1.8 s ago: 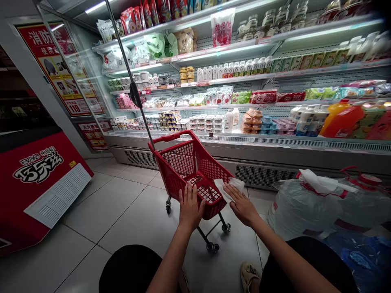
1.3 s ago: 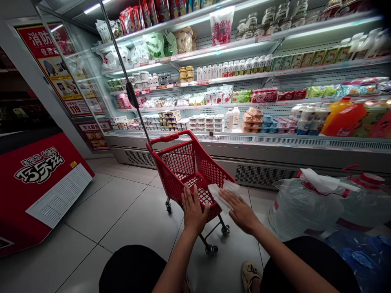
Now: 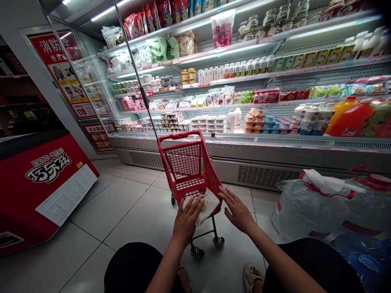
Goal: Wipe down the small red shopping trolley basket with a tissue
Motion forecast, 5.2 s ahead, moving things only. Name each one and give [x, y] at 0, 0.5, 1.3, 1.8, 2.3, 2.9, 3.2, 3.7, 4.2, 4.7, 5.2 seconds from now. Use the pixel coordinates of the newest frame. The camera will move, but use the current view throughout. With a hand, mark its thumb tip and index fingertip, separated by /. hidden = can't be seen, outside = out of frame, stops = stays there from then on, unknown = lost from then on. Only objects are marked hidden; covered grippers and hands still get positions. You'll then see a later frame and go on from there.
small red shopping trolley: [191, 173] [191, 179] [202, 177] [208, 178] [211, 177] [214, 177] [217, 178] stops
white tissue: [204, 205] [181, 211] [185, 206] [189, 206] [199, 209] [185, 205] [182, 203] [182, 205] [199, 202] [189, 210] [193, 212]
left hand: [191, 215]/[205, 200] [181, 217]/[184, 201] [175, 218]/[186, 200] [187, 222]/[195, 203] [205, 225]/[204, 206] [193, 216]/[190, 200] [193, 215]/[189, 199] [182, 219]/[180, 203] [208, 210]/[207, 192] [188, 232]/[196, 209] [188, 235]/[199, 212]
right hand: [228, 207]/[217, 192] [209, 214]/[202, 209] [212, 205]/[204, 188] [213, 199]/[207, 184] [214, 190]/[208, 180] [200, 197]/[197, 184] [210, 186]/[206, 176] [209, 189]/[204, 177] [209, 188]/[203, 176] [207, 190]/[202, 177] [211, 189]/[205, 177]

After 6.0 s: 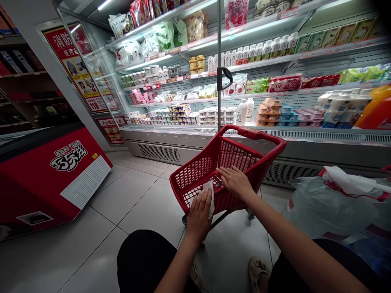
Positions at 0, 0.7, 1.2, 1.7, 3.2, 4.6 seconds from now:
white tissue: [206, 196] [196, 192] [200, 190] [209, 186] [227, 181] [213, 183]
left hand: [207, 209]/[211, 192] [196, 208]/[201, 191] [208, 204]/[210, 187] [217, 198]/[216, 181] [240, 192]/[239, 174] [219, 195]/[223, 179]
right hand: [222, 176]/[217, 168] [215, 180]/[211, 171] [214, 181]/[211, 173] [229, 174]/[228, 170] [238, 171]/[236, 169] [260, 170]/[254, 160]

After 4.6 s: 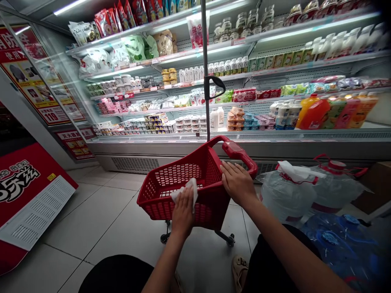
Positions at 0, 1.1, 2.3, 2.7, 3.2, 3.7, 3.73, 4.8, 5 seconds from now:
small red shopping trolley: [195, 185] [198, 184] [211, 178] [212, 179] [211, 178] [209, 179] stops
white tissue: [186, 192] [198, 193] [171, 205] [191, 198] [185, 205] [179, 207] [178, 206] [195, 209] [181, 203]
left hand: [193, 204]/[195, 187] [201, 206]/[204, 189] [170, 220]/[174, 203] [196, 206]/[195, 190] [181, 223]/[186, 203] [170, 223]/[176, 204] [171, 221]/[175, 203] [185, 224]/[193, 205] [179, 216]/[178, 198]
right hand: [224, 174]/[220, 165] [214, 180]/[210, 170] [205, 186]/[198, 178] [204, 186]/[198, 177] [209, 185]/[201, 176] [211, 184]/[201, 175] [211, 184]/[201, 174] [210, 193]/[205, 180] [212, 200]/[208, 183]

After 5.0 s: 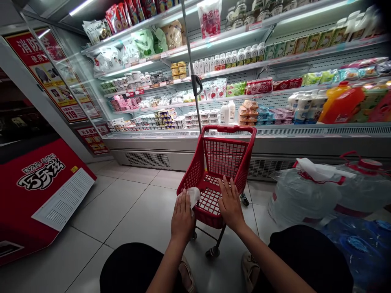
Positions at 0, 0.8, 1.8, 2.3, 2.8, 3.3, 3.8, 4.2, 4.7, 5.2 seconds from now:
white tissue: [191, 196] [192, 194] [195, 190] [208, 203] [200, 201] [206, 199] [196, 201] [197, 185] [199, 193] [206, 184]
left hand: [189, 208]/[189, 192] [198, 205]/[195, 189] [193, 205]/[195, 189] [209, 219]/[218, 202] [193, 213]/[202, 197] [208, 220]/[221, 207] [195, 223]/[209, 209] [198, 197]/[199, 182] [204, 210]/[208, 194] [204, 201]/[209, 186]
right hand: [223, 195]/[219, 178] [223, 191]/[222, 175] [232, 193]/[223, 176] [240, 192]/[229, 176] [221, 197]/[219, 181] [226, 197]/[221, 181] [228, 198]/[223, 181] [225, 196]/[219, 180] [231, 194]/[224, 177] [230, 195]/[224, 178]

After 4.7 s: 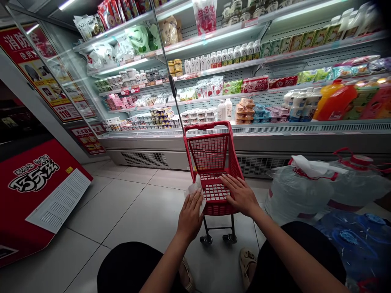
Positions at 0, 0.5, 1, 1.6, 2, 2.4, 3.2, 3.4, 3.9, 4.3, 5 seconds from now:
small red shopping trolley: [213, 168] [213, 170] [215, 171] [210, 171] [207, 172] [207, 172] [206, 173] [204, 174] [204, 174] [206, 173] [209, 175]
white tissue: [196, 192] [202, 184] [212, 198] [203, 181] [208, 186] [216, 188] [204, 186] [210, 191] [183, 179] [199, 183] [204, 187]
left hand: [201, 209]/[205, 193] [201, 201]/[205, 185] [213, 221]/[219, 203] [205, 198]/[209, 183] [211, 204]/[213, 187] [228, 210]/[227, 191] [215, 199]/[214, 183] [223, 203]/[224, 186] [195, 189]/[196, 173] [204, 195]/[209, 179] [209, 198]/[213, 181]
right hand: [228, 192]/[221, 176] [227, 194]/[221, 177] [233, 196]/[221, 179] [235, 193]/[224, 177] [224, 193]/[223, 178] [231, 189]/[229, 175] [233, 187]/[232, 172] [229, 187]/[228, 172] [233, 186]/[232, 171] [234, 186]/[234, 171] [223, 184]/[224, 169]

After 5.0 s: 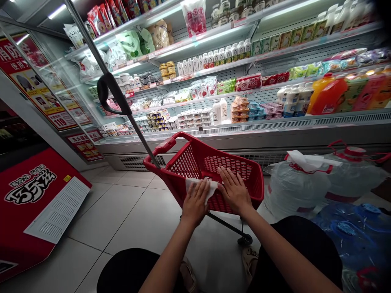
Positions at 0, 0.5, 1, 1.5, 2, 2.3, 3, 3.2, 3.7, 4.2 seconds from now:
small red shopping trolley: [205, 176] [206, 175] [206, 173] [202, 173] [204, 173] [202, 172] [199, 172] [200, 172] [198, 173] [197, 170]
white tissue: [201, 188] [186, 181] [179, 175] [170, 167] [189, 178] [192, 183] [203, 196] [199, 191] [196, 200] [188, 195]
left hand: [207, 199]/[210, 182] [193, 192]/[195, 177] [186, 188]/[186, 173] [178, 179]/[178, 166] [196, 191]/[199, 177] [200, 194]/[202, 178] [209, 213]/[213, 194] [203, 208]/[208, 190] [200, 225]/[205, 203] [199, 212]/[196, 193]
right hand: [220, 184]/[220, 169] [218, 185]/[220, 170] [215, 186]/[217, 170] [211, 193]/[210, 175] [214, 195]/[213, 177] [204, 195]/[205, 177] [214, 188]/[211, 174] [213, 189]/[211, 175] [206, 193]/[203, 178] [209, 189]/[205, 177]

